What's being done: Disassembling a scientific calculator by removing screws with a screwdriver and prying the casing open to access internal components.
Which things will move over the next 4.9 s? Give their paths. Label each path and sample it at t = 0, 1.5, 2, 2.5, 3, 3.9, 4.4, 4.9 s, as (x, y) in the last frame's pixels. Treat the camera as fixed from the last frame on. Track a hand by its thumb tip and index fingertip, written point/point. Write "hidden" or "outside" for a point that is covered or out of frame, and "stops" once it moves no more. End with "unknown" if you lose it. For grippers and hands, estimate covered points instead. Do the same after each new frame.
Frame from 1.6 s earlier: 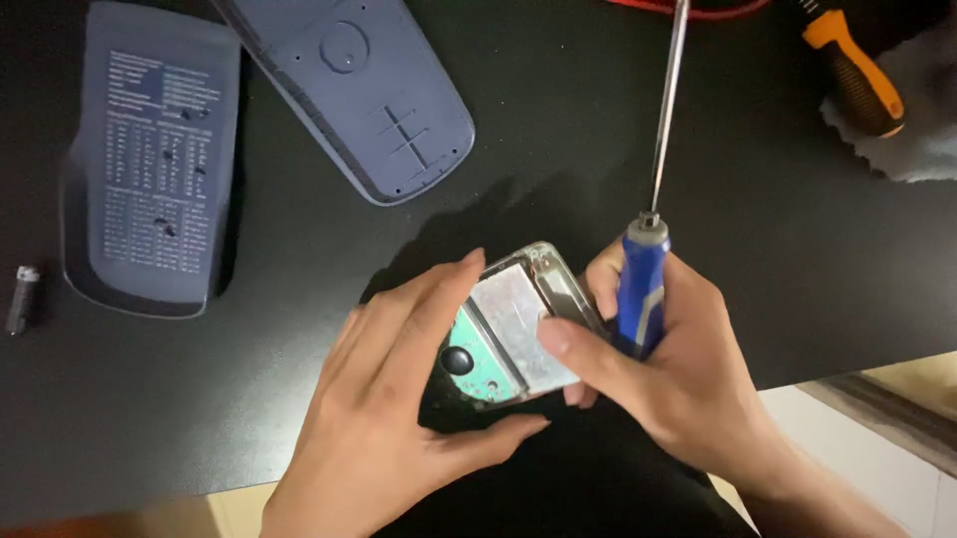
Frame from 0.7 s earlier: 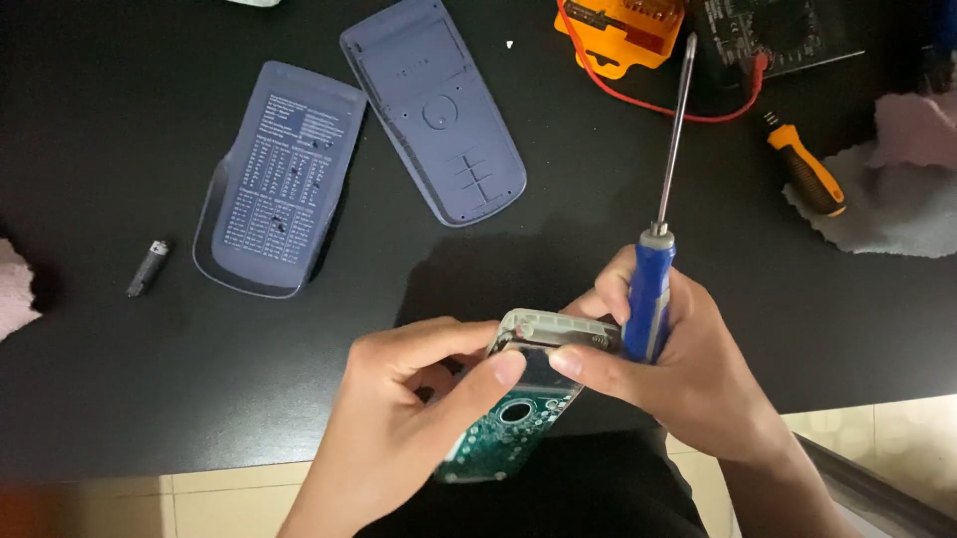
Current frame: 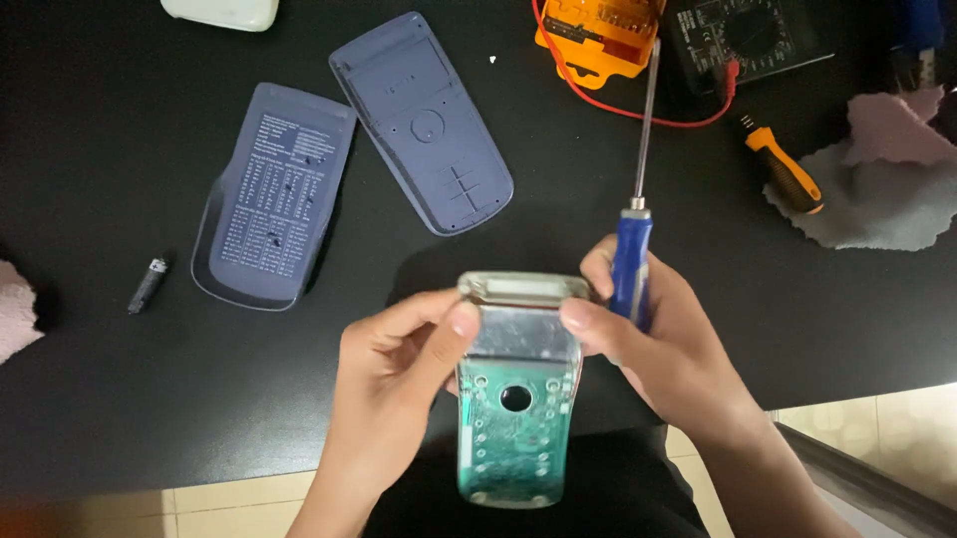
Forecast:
opened Casio calculator with green circuit board: (516, 395) (501, 403) (486, 404) (490, 451) (504, 446) (529, 415) (519, 435) (532, 417)
blue-handled screwdriver: (636, 215) (654, 187) (674, 212) (679, 233) (740, 245) (714, 200) (715, 210) (692, 271)
left hand: (468, 316)/(496, 306) (440, 306)/(556, 312) (461, 319)/(494, 295) (512, 348)/(570, 367) (486, 393)/(521, 371) (550, 412)/(545, 352) (549, 436)/(559, 365) (477, 481)/(523, 385)
right hand: (568, 308)/(605, 306) (556, 291)/(616, 276) (578, 295)/(616, 305) (547, 351)/(623, 327) (575, 373)/(655, 345) (623, 327)/(675, 306) (592, 377)/(665, 318) (606, 362)/(664, 306)

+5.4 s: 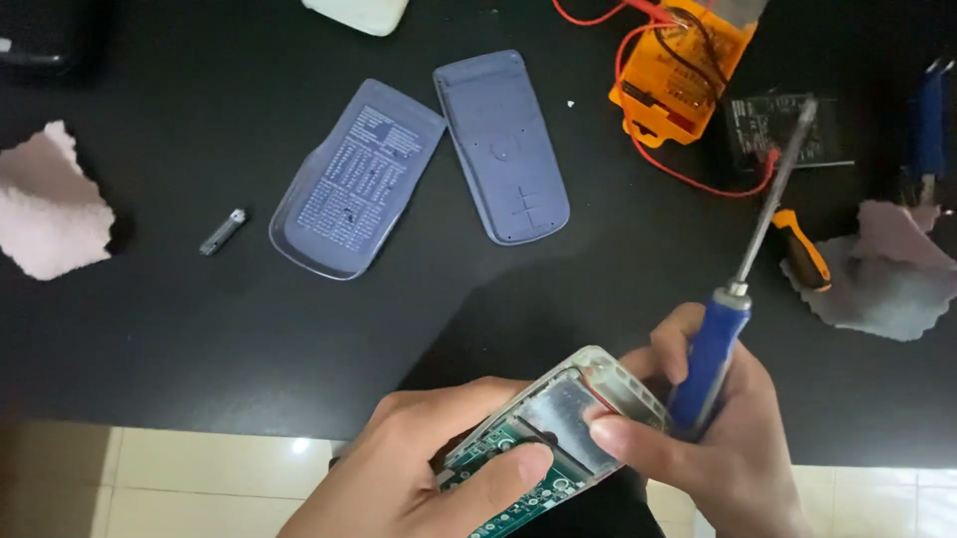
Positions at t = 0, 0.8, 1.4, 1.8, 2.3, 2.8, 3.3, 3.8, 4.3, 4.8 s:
opened Casio calculator with green circuit board: (520, 457) (554, 447) (562, 379) (515, 313) (533, 320) (534, 328) (545, 326) (541, 328) (545, 328) (556, 330)
blue-handled screwdriver: (733, 299) (754, 317) (757, 281) (673, 345) (686, 379) (676, 405) (665, 419) (658, 419) (657, 438) (659, 428)
left hand: (549, 438)/(574, 407) (550, 377)/(554, 350) (577, 387)/(525, 265) (522, 358)/(466, 245) (528, 402)/(504, 284) (528, 396)/(505, 299) (544, 382)/(511, 299) (539, 388)/(514, 304) (551, 388)/(518, 306) (563, 397)/(562, 300)
right hand: (595, 426)/(669, 382) (645, 423)/(685, 397) (675, 324)/(695, 351) (699, 374)/(684, 356) (716, 414)/(700, 381) (708, 438)/(690, 409) (704, 457)/(683, 421) (689, 432)/(661, 429) (691, 466)/(667, 450) (689, 458)/(674, 436)

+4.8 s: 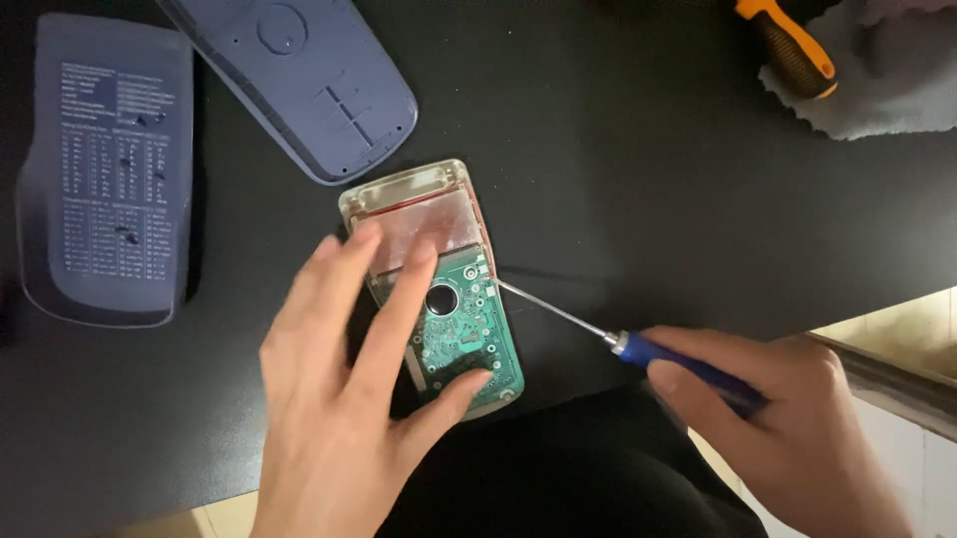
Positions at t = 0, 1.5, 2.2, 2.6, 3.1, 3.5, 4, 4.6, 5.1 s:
opened Casio calculator with green circuit board: (440, 294) (429, 316) (439, 336) (431, 329) (415, 332) (412, 343) (432, 343) (440, 341) (447, 338)
blue-handled screwdriver: (624, 345) (584, 322) (619, 283) (641, 284) (654, 285) (665, 294) (638, 291) (629, 297) (628, 282)
left hand: (482, 366)/(424, 257) (494, 405)/(344, 232) (476, 383)/(333, 247) (472, 369)/(332, 240) (439, 387)/(312, 278) (412, 386)/(330, 306) (420, 388)/(345, 310) (477, 352)/(454, 274) (497, 346)/(413, 261)
right hand: (662, 376)/(644, 348) (611, 357)/(605, 326) (640, 296)/(621, 273) (660, 291)/(643, 267) (677, 304)/(652, 272) (686, 310)/(663, 280) (659, 305)/(648, 277) (651, 313)/(636, 284) (652, 292)/(632, 269)

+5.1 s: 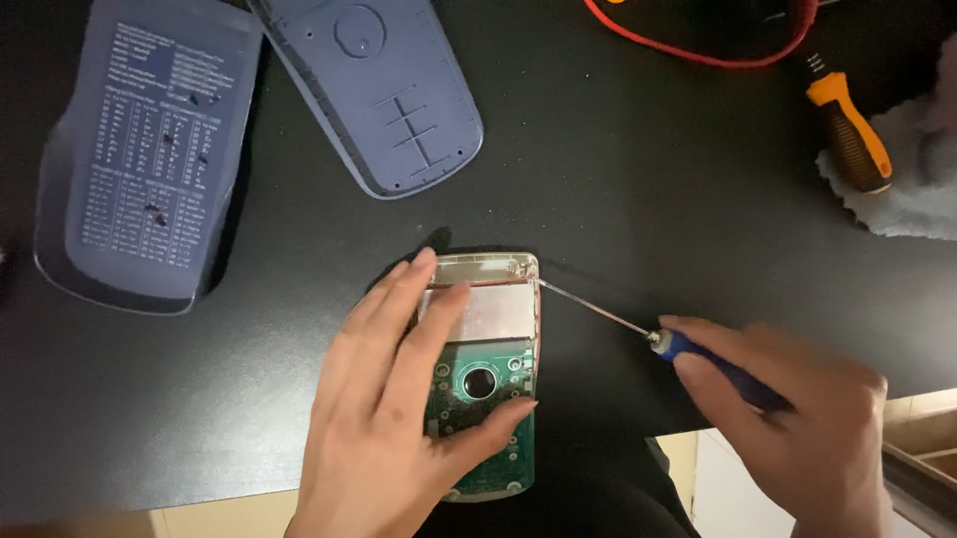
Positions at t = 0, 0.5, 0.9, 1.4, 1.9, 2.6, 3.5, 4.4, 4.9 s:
opened Casio calculator with green circuit board: (480, 378) (481, 373) (479, 374) (477, 375) (477, 390) (477, 373) (469, 353) stops
blue-handled screwdriver: (662, 342) (683, 339) (625, 345) (672, 267) (748, 282) (687, 368) (660, 361) hidden hidden
left hand: (526, 392)/(460, 294) (528, 381)/(467, 285) (525, 380)/(486, 309) (523, 390)/(485, 302) (527, 388)/(466, 308) (530, 377)/(464, 279) (530, 362)/(452, 273) (524, 352)/(468, 275) (530, 349)/(470, 271)
right hand: (686, 358)/(668, 330) (702, 350)/(692, 323) (647, 358)/(637, 323) (683, 296)/(691, 259) (787, 322)/(780, 329) (828, 430)/(726, 353) (738, 389)/(675, 340) unknown

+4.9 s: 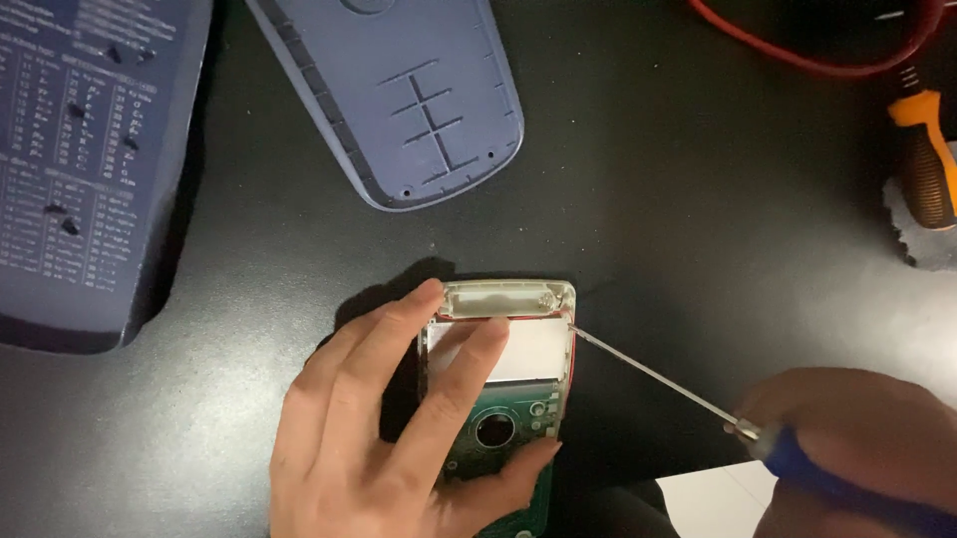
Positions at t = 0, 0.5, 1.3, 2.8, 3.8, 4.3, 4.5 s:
blue-handled screwdriver: hidden hidden (761, 475) (765, 470) (761, 454) (763, 447) (750, 434)
left hand: (557, 415)/(494, 326) (539, 400)/(515, 344) (547, 374)/(543, 331) (551, 366)/(540, 330) (569, 366)/(536, 330) (587, 365)/(507, 316) (594, 411)/(470, 290)

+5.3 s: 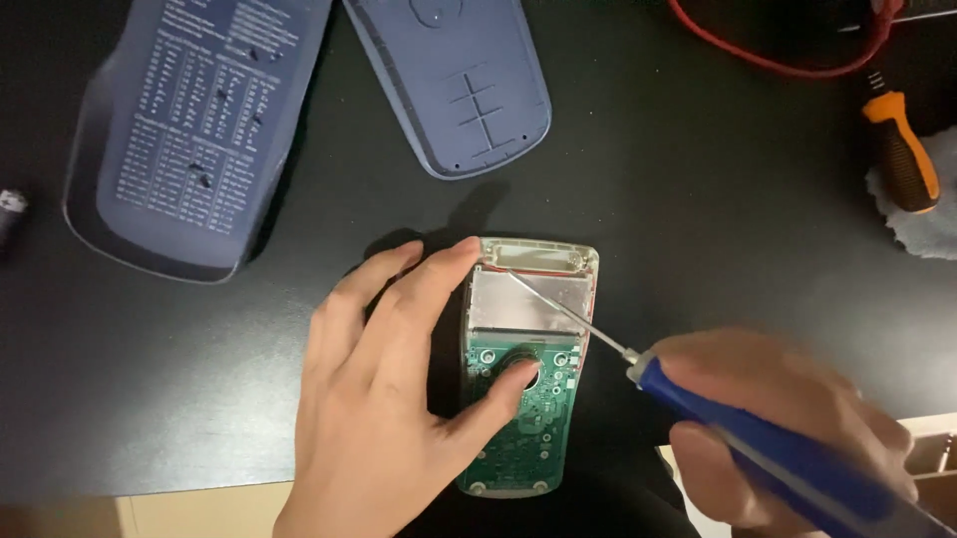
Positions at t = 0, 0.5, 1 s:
blue-handled screwdriver: (640, 365) (612, 351) (764, 376)
right hand: (675, 432)/(672, 360) (641, 409)/(642, 345) (860, 415)/(800, 366)

